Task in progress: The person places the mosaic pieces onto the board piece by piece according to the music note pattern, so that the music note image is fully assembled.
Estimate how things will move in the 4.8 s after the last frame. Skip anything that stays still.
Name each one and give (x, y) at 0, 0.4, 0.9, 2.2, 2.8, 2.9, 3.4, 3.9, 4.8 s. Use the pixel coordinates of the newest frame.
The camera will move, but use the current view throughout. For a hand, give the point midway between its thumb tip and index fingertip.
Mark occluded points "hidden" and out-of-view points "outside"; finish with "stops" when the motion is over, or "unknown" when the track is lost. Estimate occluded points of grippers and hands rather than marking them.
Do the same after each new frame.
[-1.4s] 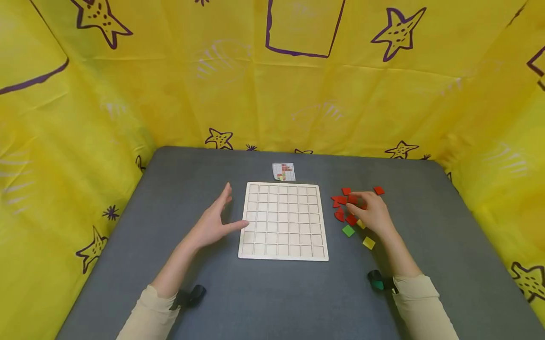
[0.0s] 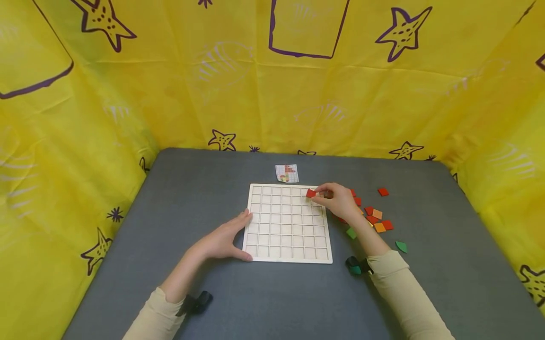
red square tile: (311, 194) (290, 191) stops
red triangle tile: (337, 200) (337, 200) (337, 200) (337, 199) (335, 198) (335, 198) (323, 190) (298, 190) (295, 191)
right hand: (312, 197) (289, 193) (287, 191) (336, 198) (334, 201) (335, 201) (320, 195) (295, 194) (300, 191)

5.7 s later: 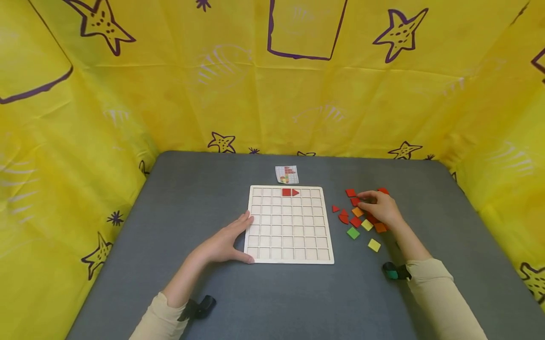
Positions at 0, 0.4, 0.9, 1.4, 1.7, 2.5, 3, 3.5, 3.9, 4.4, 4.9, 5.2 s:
red square tile: (355, 201) (355, 201) (348, 197) (317, 195) (298, 198) (287, 200) stops
red square tile: (351, 193) (351, 193) (351, 193) (351, 193) (351, 193) (351, 193) (351, 192) (351, 192) (350, 191) (334, 190) (303, 199) (297, 200)
right hand: (357, 201) (357, 203) (349, 201) (318, 199) (298, 201) (288, 202) (331, 189) (352, 193) (352, 194) (334, 194) (303, 202) (297, 202)

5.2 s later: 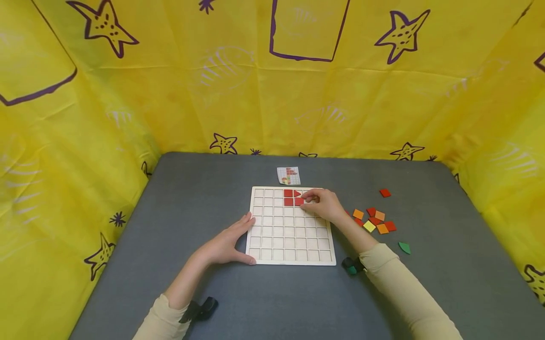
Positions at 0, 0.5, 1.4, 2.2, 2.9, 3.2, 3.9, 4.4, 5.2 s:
red triangle tile: hidden hidden (337, 209) (312, 200) (308, 202) stops
right hand: (299, 203) (319, 197) (334, 211) (308, 204) (304, 205) (306, 205) (338, 208) (359, 220) (355, 222)

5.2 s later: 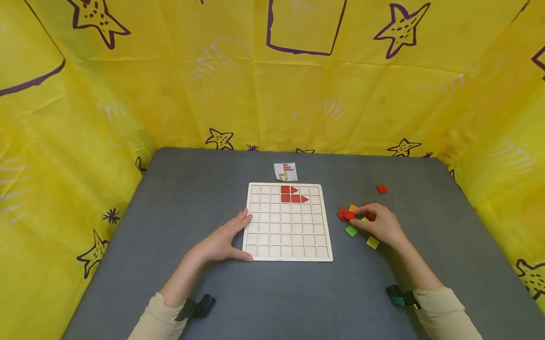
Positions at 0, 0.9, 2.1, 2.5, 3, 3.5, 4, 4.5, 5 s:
red square tile: (348, 215) (295, 209) (286, 208) stops
right hand: (352, 219) (295, 212) (286, 209) (306, 206) (342, 214) (369, 211) (379, 214) (388, 221) (387, 222)

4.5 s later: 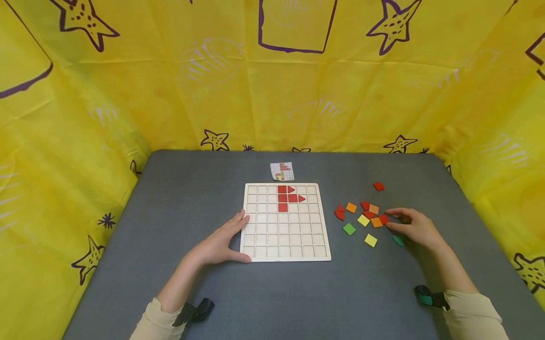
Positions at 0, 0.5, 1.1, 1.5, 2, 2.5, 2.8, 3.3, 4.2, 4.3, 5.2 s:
red square tile: (384, 219) (382, 217) (341, 206) (307, 207) (293, 207) stops
red square tile: (379, 186) (379, 186) (379, 186) (379, 186) (379, 186) (379, 186) (379, 186) (379, 186) (379, 186) (379, 186) (354, 188)
right hand: (386, 219) (384, 219) (341, 211) (307, 210) (293, 210) (293, 210) (302, 205) (350, 191) (382, 189) (382, 190) (354, 191)

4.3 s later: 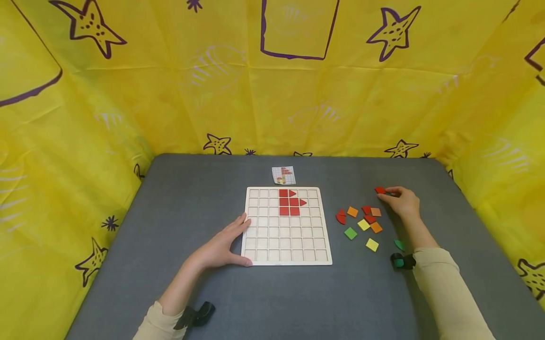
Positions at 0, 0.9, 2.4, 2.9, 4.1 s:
red square tile: (380, 190) (355, 192) (305, 211) stops
right hand: (383, 194) (355, 195) (305, 213) (322, 207) (342, 213)

